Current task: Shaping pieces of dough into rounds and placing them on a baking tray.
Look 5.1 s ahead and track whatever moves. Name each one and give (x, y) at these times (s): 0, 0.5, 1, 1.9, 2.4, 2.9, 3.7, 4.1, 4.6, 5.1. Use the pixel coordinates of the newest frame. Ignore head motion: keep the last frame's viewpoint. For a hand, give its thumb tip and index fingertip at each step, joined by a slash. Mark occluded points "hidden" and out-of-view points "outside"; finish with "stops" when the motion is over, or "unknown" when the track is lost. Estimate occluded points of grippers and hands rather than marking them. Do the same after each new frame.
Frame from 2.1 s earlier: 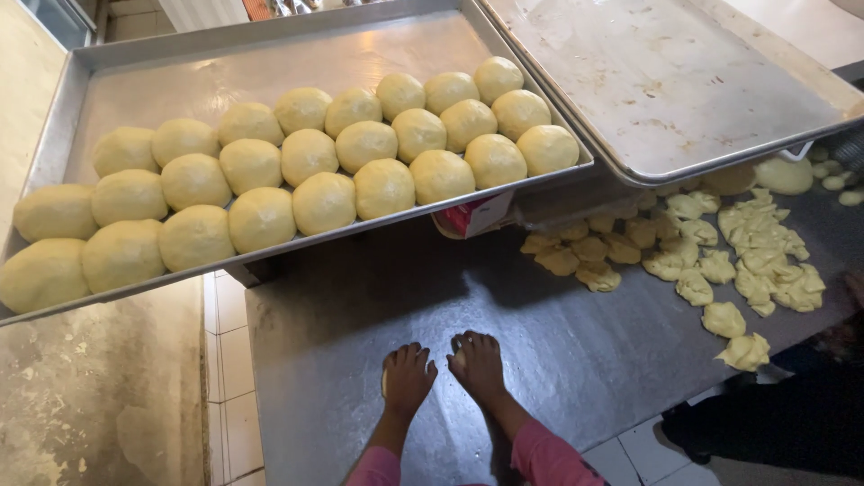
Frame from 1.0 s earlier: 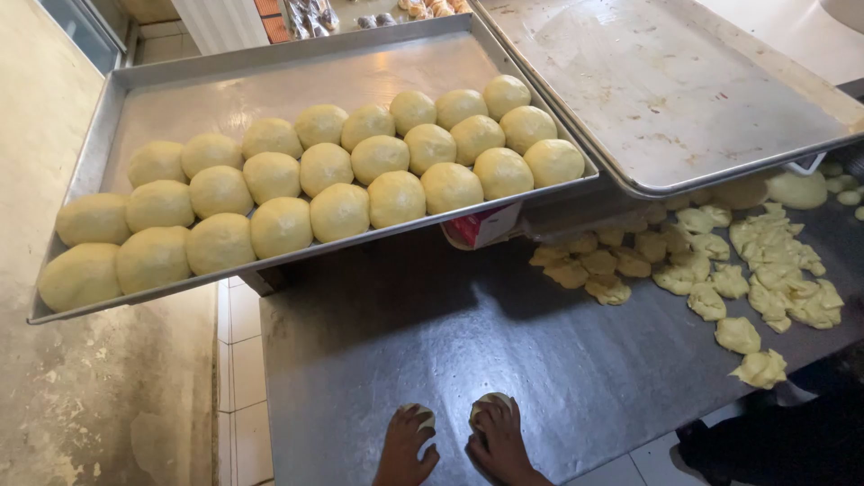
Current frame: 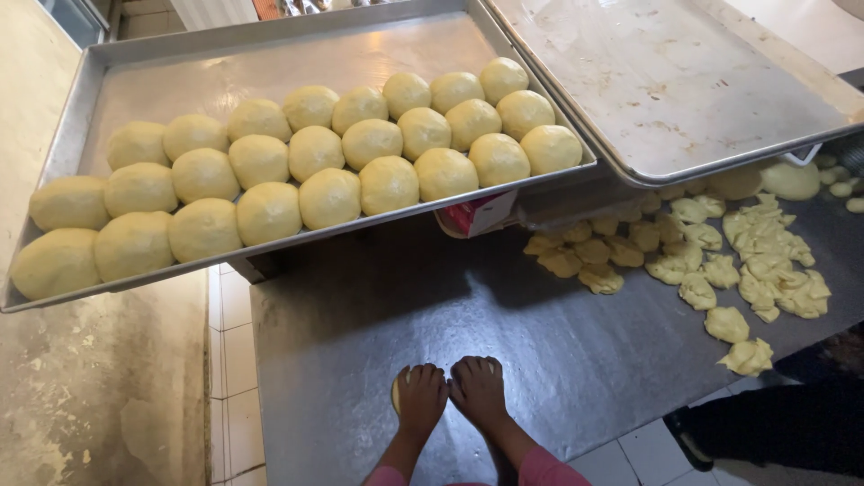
yellow dough ball: (405, 392) (394, 410) (402, 368) (388, 372) (408, 394) (397, 401) (393, 402) (397, 404) (404, 407) (394, 390)
yellow dough ball: (473, 378) (493, 401) (482, 360) (491, 358) (473, 386) (486, 392) (484, 398) (466, 378) (479, 402) (488, 380)
left hand: (440, 381)/(437, 374) (410, 432)/(409, 410) (418, 367)/(409, 351) (403, 376)/(391, 358) (439, 391)/(435, 383) (414, 420)/(408, 391) (405, 425)/(408, 406) (426, 381)/(416, 368) (428, 431)/(432, 414) (408, 392)/(398, 373)
right hand: (452, 381)/(456, 372) (479, 427)/(482, 402) (464, 366)/(471, 353) (477, 366)/(485, 342) (450, 393)/(456, 384) (476, 412)/(481, 386) (471, 424)/(474, 397) (450, 378)/(455, 367) (458, 430)/(459, 414) (477, 393)/(480, 370)

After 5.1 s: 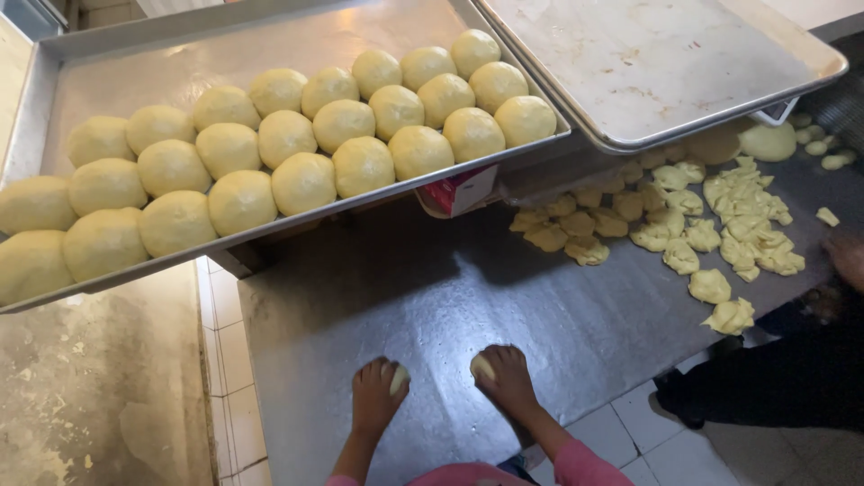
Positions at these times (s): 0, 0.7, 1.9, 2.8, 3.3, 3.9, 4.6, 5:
yellow dough ball: (393, 379) (401, 367) (414, 380) (420, 373) (406, 370) outside (21, 169) (56, 154)
left hand: (407, 380)/(397, 362) (416, 378)/(408, 349) (445, 388)/(441, 383) (434, 377)/(428, 370) (404, 385)/(403, 370) outside (14, 154)/outside (220, 204)/(175, 159)
right hand: (475, 379)/(478, 357) (472, 366)/(477, 341) (451, 383)/(454, 375) (470, 371)/(473, 355) (476, 383)/(473, 356) (474, 386)/(473, 355) (477, 385)/(477, 357) (478, 373)/(478, 339)

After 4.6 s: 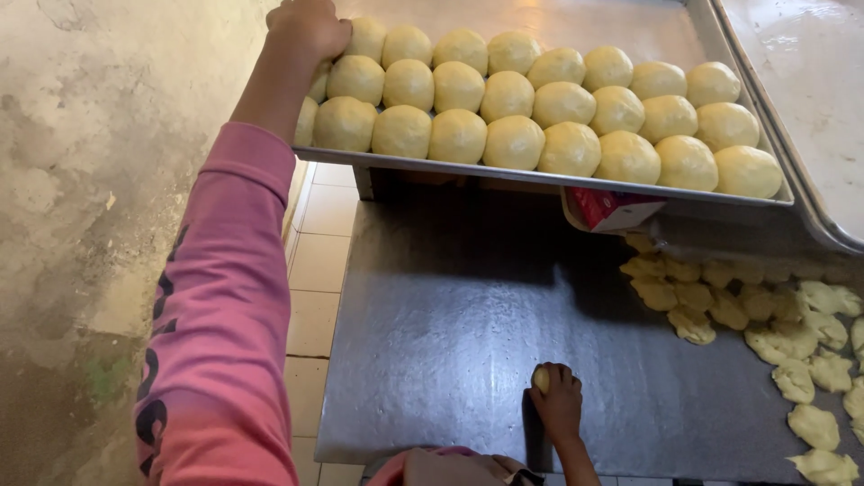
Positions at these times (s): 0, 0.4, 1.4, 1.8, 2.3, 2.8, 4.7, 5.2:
yellow dough ball: (286, 38) (313, 33) stops
yellow dough ball: (544, 378) (554, 372) (490, 353) outside hidden hidden hidden hidden
yellow dough piece: (691, 325) (691, 325) (691, 325) (691, 325) (691, 325) (691, 325) (665, 433) (658, 424)
left hand: (341, 30)/outside (461, 132)/(459, 80) (480, 362)/(503, 351) outside (365, 19)/(328, 11) (529, 308)/(563, 218) (655, 312)/(657, 303) (645, 319)/(639, 311)
right hand: (533, 392)/(544, 368) (546, 383)/(559, 352) (565, 425)/(576, 409) (565, 417)/(576, 405) (575, 409)/(583, 397) (667, 385)/(685, 365) (666, 439)/(677, 416) (642, 438)/(661, 415)

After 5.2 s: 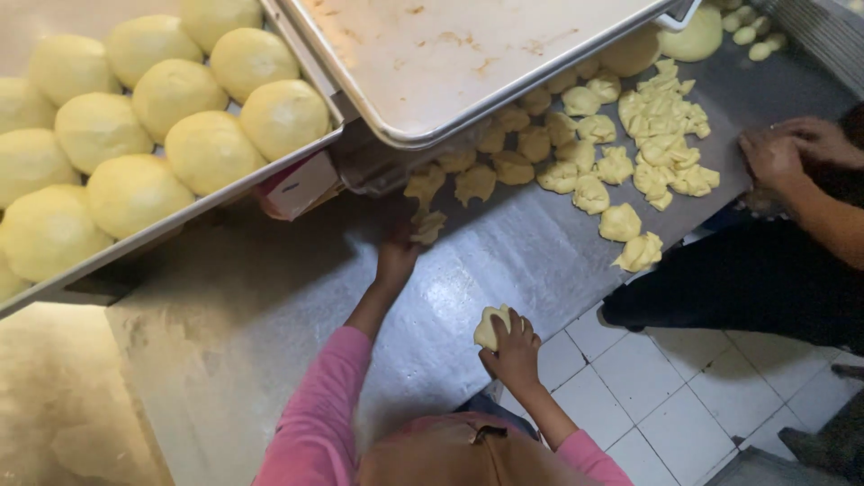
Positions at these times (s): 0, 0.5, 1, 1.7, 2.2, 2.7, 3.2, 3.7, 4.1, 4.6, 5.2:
yellow dough piece: (493, 327) (485, 326) (427, 318) (429, 346) (399, 334) (410, 361) (430, 381) (422, 356) (426, 370) (426, 335) (393, 354)
yellow dough piece: (428, 227) (294, 385) (310, 390) (303, 399) (326, 364) (321, 410) (323, 433) (304, 401) (309, 419) (287, 372) (305, 390)
left hand: (427, 246)/(420, 239) (262, 396)/(280, 368) (317, 414)/(308, 384) (321, 400)/(296, 387) (343, 362)/(319, 346) (370, 394)/(356, 385) (332, 447)/(332, 427) (324, 396)/(302, 380) (359, 421)/(350, 406) (306, 369)/(283, 353) (351, 371)/(341, 357)
right hand: (485, 350)/(492, 317) (482, 341)/(489, 316) (438, 349)/(423, 319) (420, 354)/(419, 334) (384, 349)/(386, 326) (383, 398)/(384, 380) (440, 396)/(423, 375) (410, 370)/(410, 342) (398, 410)/(400, 385) (413, 347)/(417, 322) (374, 368)/(382, 365)

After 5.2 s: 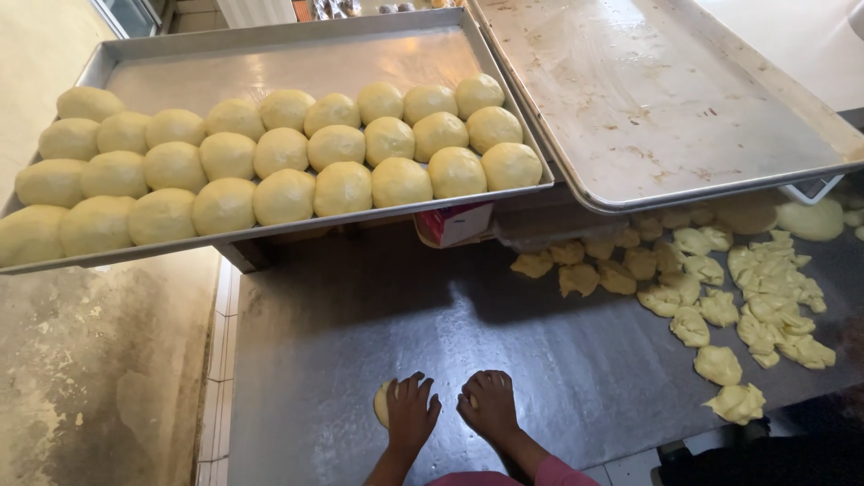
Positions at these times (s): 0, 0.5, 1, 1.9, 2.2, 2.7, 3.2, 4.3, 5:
yellow dough piece: (479, 396) (506, 398) (470, 386) (486, 376) (504, 415) (486, 373) (492, 405) hidden (482, 397)
yellow dough piece: (389, 402) (367, 410) (372, 399) (361, 392) (372, 434) (369, 398) (378, 423) (386, 404) (390, 411)
left hand: (435, 399)/(430, 383) (381, 425)/(375, 394) (419, 390)/(408, 374) (400, 375)/(387, 357) (386, 445)/(383, 421) (408, 384)/(395, 364) (423, 436)/(416, 418) (431, 392)/(424, 375) (433, 412)/(425, 400)
right hand: (460, 401)/(468, 401) (499, 416)/(499, 386) (453, 392)/(462, 367) (473, 387)/(479, 364) (503, 440)/(498, 412) (468, 379)/(480, 358) (459, 437)/(467, 421) (451, 401)/(454, 385) (443, 410)/(451, 394)

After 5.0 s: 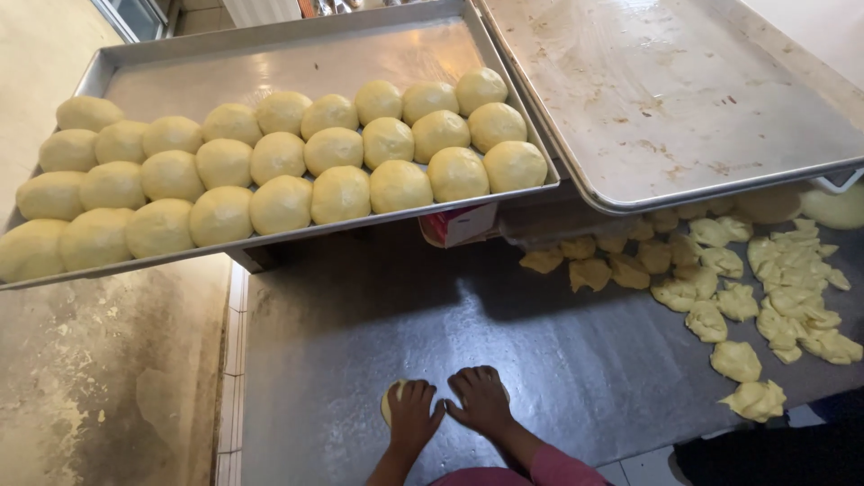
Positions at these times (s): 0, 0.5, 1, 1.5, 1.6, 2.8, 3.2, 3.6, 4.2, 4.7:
yellow dough piece: (487, 389) (493, 389) (484, 370) (497, 397) (488, 385) (487, 359) (486, 394) (482, 363) (474, 383) (498, 385)
yellow dough piece: (396, 402) (387, 410) (392, 392) (390, 412) (398, 407) (395, 360) (398, 396) (391, 379) (399, 394) (389, 400)
left hand: (439, 403)/(431, 391) (403, 425)/(403, 408) (433, 371)/(422, 355) (420, 429)/(413, 410) (442, 411)/(436, 401) (413, 364)/(395, 345) (426, 420)/(422, 402) (431, 364)/(421, 347) (437, 384)/(433, 375) (399, 407)/(392, 386)
right hand: (448, 403)/(456, 386) (495, 406)/(490, 387) (467, 371)/(479, 356) (488, 427)/(485, 400) (458, 411)/(464, 396) (471, 368)/(480, 351) (472, 433)/(472, 418) (466, 371)/(476, 356) (454, 393)/(456, 385) (494, 403)/(491, 378)

